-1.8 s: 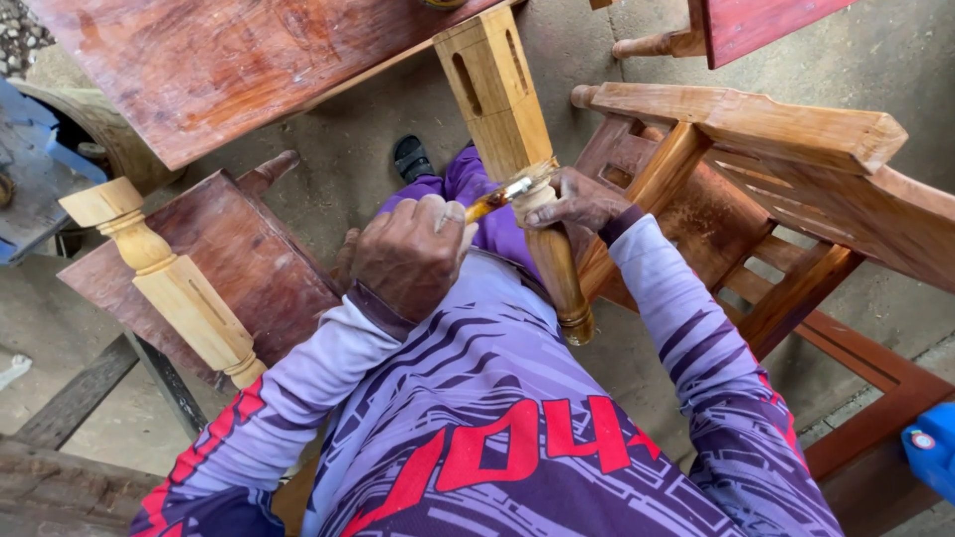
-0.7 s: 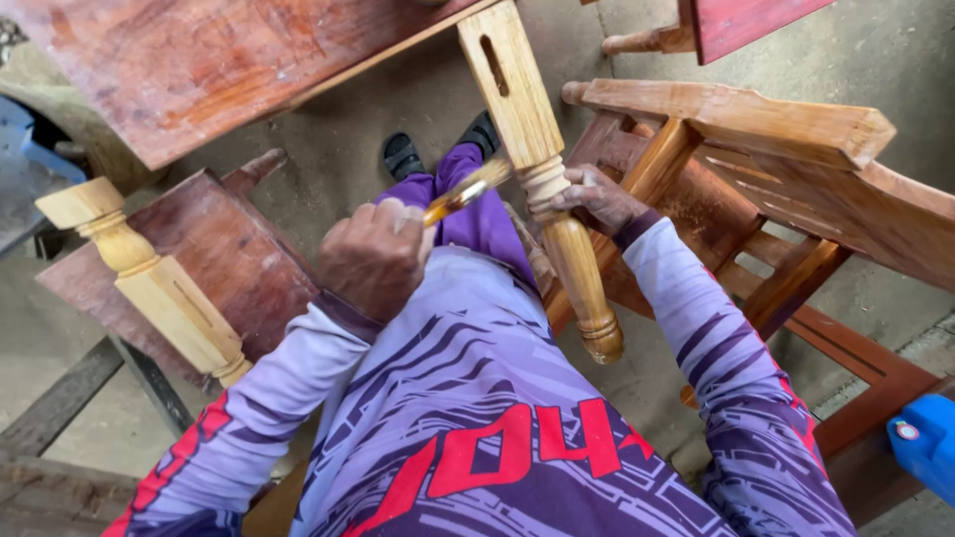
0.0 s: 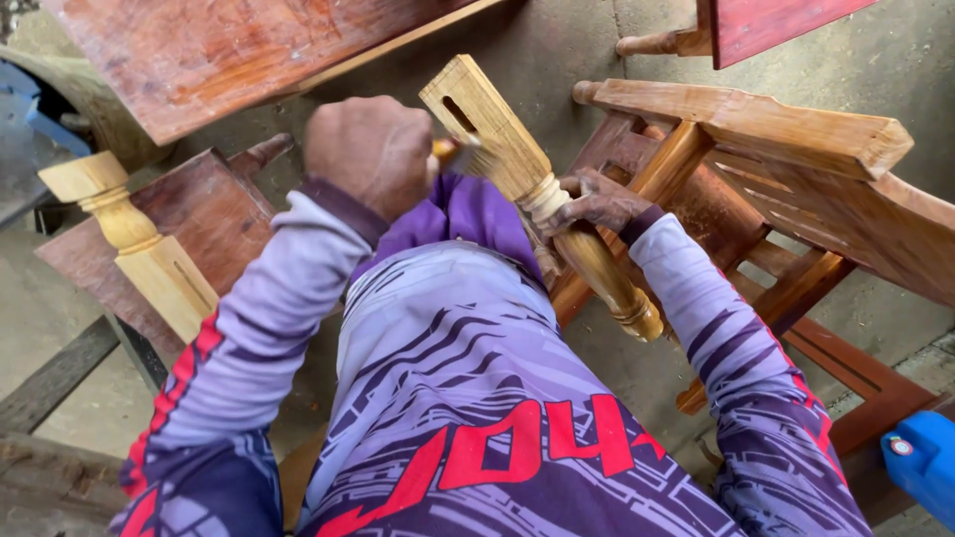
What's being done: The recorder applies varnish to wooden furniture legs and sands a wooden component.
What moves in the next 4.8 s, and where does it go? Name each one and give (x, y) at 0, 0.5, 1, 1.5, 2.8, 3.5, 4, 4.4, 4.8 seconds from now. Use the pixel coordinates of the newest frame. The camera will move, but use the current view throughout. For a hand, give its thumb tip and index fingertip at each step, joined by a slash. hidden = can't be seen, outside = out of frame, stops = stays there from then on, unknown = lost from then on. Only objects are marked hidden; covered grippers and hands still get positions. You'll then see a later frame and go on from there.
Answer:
turned wooden furniture leg: (545, 198) (540, 193) (540, 190) (525, 189) (536, 186) (545, 187) (545, 202) (554, 204) (572, 172)
orange-handled paintbrush: (452, 151) (502, 173) (486, 142) (516, 151) (476, 176) (478, 145) (426, 139) (375, 102) (511, 154)
left hand: (444, 144)/(415, 147) (488, 162)/(462, 173) (478, 132)/(450, 156) (487, 160)/(473, 173) (454, 200)/(429, 203) (459, 162)/(414, 165) (406, 144)/(374, 141) (381, 126)/(332, 128) (487, 185)/(472, 166)
right hand: (564, 214)/(542, 193) (553, 211)/(533, 194) (549, 206)/(536, 187) (517, 219)/(532, 195) (550, 202)/(526, 190) (550, 208)/(537, 198) (550, 225)/(539, 210) (556, 223)/(549, 218) (593, 176)/(558, 184)

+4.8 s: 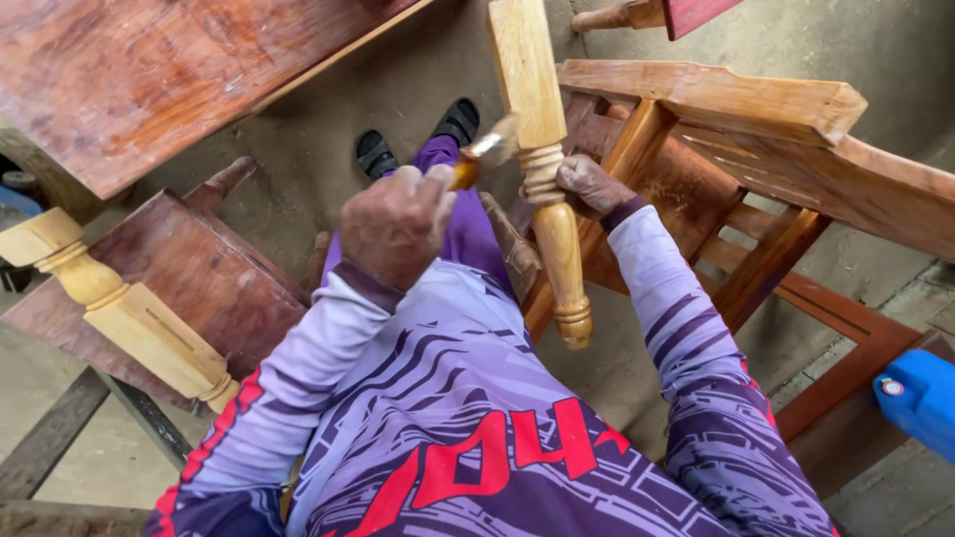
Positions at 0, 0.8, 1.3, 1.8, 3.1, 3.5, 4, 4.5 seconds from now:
turned wooden furniture leg: (543, 167) (538, 135) (309, 103) (281, 122) (277, 116) (278, 114) (271, 121) (282, 131)
orange-handled paintbrush: (473, 161) (399, 167) (239, 231) (286, 194) (249, 182) (214, 174) (229, 159) (193, 165)
left hand: (452, 195)/(435, 177) (391, 217)/(376, 200) (293, 230)/(292, 246) (338, 189)/(336, 210) (298, 178)/(302, 203) (203, 198)/(180, 211) (223, 196)/(203, 203) (201, 192)/(173, 203)
right hand: (564, 170)/(531, 180) (553, 160)/(524, 116) (308, 114)/(307, 111) (284, 124)/(280, 127) (408, 245)/(402, 229) (408, 246)/(408, 224) (409, 249)/(418, 206) (416, 239)/(423, 201)

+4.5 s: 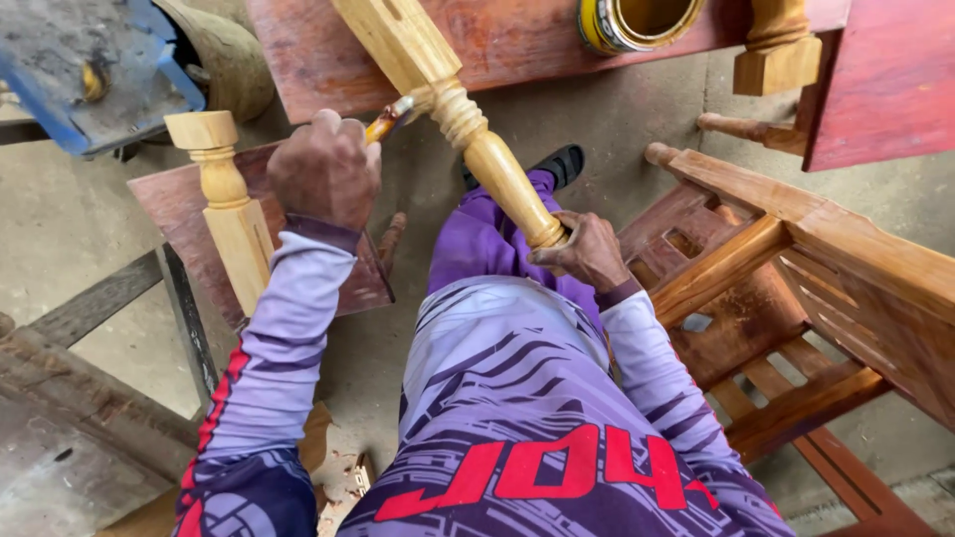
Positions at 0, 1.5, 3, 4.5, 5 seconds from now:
turned wooden furniture leg: (455, 113) (470, 112) (453, 127) (476, 146) (479, 157)
orange-handled paintbrush: (388, 118) (431, 113) (413, 134) hidden hidden
left hand: (381, 143)/(357, 144) (410, 124)/(401, 133) (403, 141)/(383, 148) unknown
right hand: (531, 255)/(546, 223) (559, 233)/(583, 194) (551, 235)/(574, 199) (551, 238)/(568, 205) (546, 235)/(566, 199)

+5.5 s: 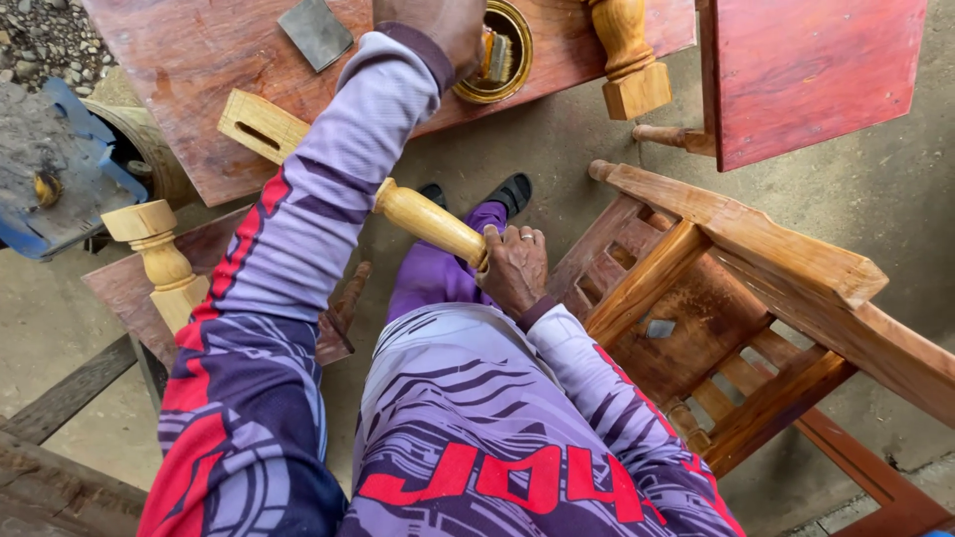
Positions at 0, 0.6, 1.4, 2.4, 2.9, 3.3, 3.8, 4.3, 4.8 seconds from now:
turned wooden furniture leg: (384, 197) (373, 188) (382, 191) (365, 183) (376, 184) (373, 191) (369, 202) (378, 209) (370, 214)
orange-handled paintbrush: (489, 55) (474, 49) hidden hidden hidden (341, 197) (344, 241) (348, 220) (351, 201)
left hand: (464, 34)/(457, 22) (452, 60)/(439, 52) unknown
right hand: (474, 263)/(488, 230) (474, 264)/(489, 227) (473, 265)/(489, 228) (473, 267)/(490, 232) (490, 265)/(497, 227) (487, 267)/(491, 233) (489, 256)/(494, 241) (500, 257)/(498, 239) (507, 258)/(499, 241)

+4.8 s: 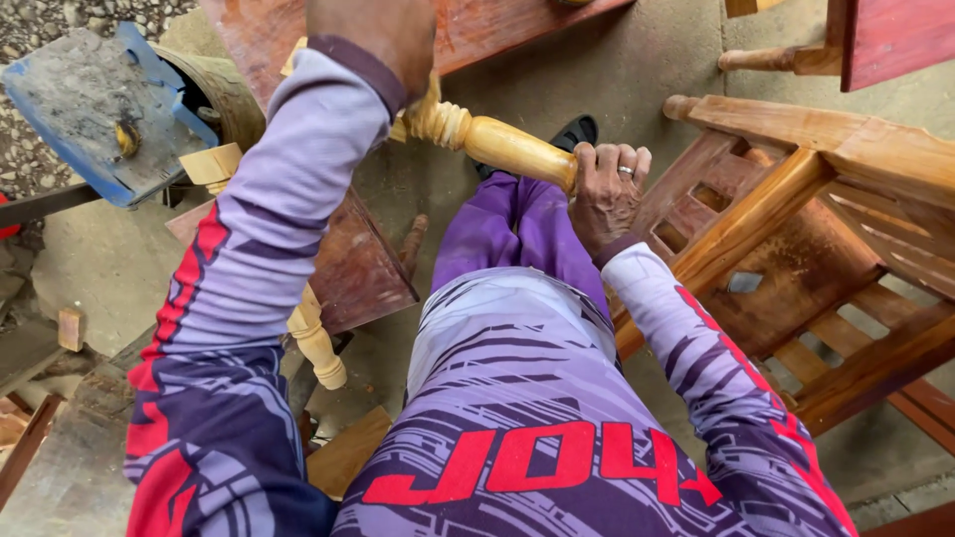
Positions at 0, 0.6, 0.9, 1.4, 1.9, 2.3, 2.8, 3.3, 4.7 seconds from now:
turned wooden furniture leg: (439, 122) (437, 108) (439, 98) (446, 94) (455, 100) (452, 88) (452, 85) (454, 101) (475, 86)
orange-handled paintbrush: (424, 98) (422, 139) (424, 136) (426, 137) (408, 162) (431, 143) (436, 147) (427, 166) (404, 153)
left hand: (411, 91)/(405, 68) (410, 175)/(398, 163) (405, 168)/(400, 157) (407, 179)/(403, 171) (394, 194)/(392, 186) (407, 178)/(401, 170) (421, 186)/(414, 175) (427, 177)/(418, 187) (398, 186)/(388, 170)
right hand: (588, 174)/(583, 152) (560, 199)/(573, 160) (562, 203)/(575, 161) (568, 215)/(576, 164) (575, 221)/(563, 193) (572, 218)/(563, 195) (573, 214)/(562, 194) (571, 224)/(565, 199) (602, 190)/(568, 199)

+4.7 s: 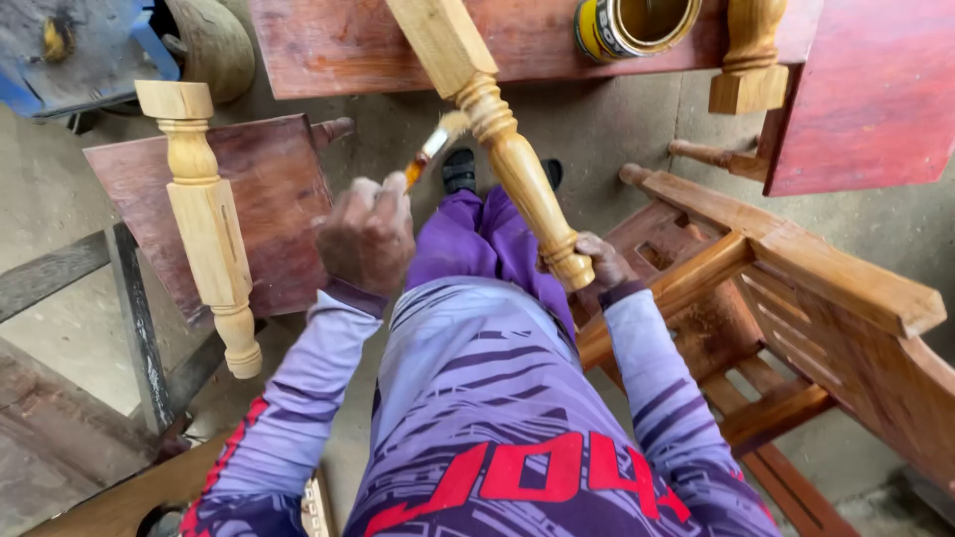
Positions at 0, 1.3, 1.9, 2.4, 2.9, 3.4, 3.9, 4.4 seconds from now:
orange-handled paintbrush: (424, 157) (431, 117) (413, 115) (427, 108) (409, 134) (414, 148) (435, 161) (412, 151)
left hand: (409, 188)/(404, 169) (408, 147)/(403, 148) (387, 144)/(383, 143) (403, 143)/(396, 138) (390, 160)/(386, 153) (396, 171)/(392, 165) (414, 196)/(411, 174) (395, 177)/(388, 170)
right hand: (581, 234)/(544, 234) (569, 247)/(545, 239) (566, 246)/(536, 230) (574, 241)/(534, 240) (578, 240)/(536, 248) (585, 236)/(535, 254) (588, 249)/(541, 260) (602, 241)/(550, 262)

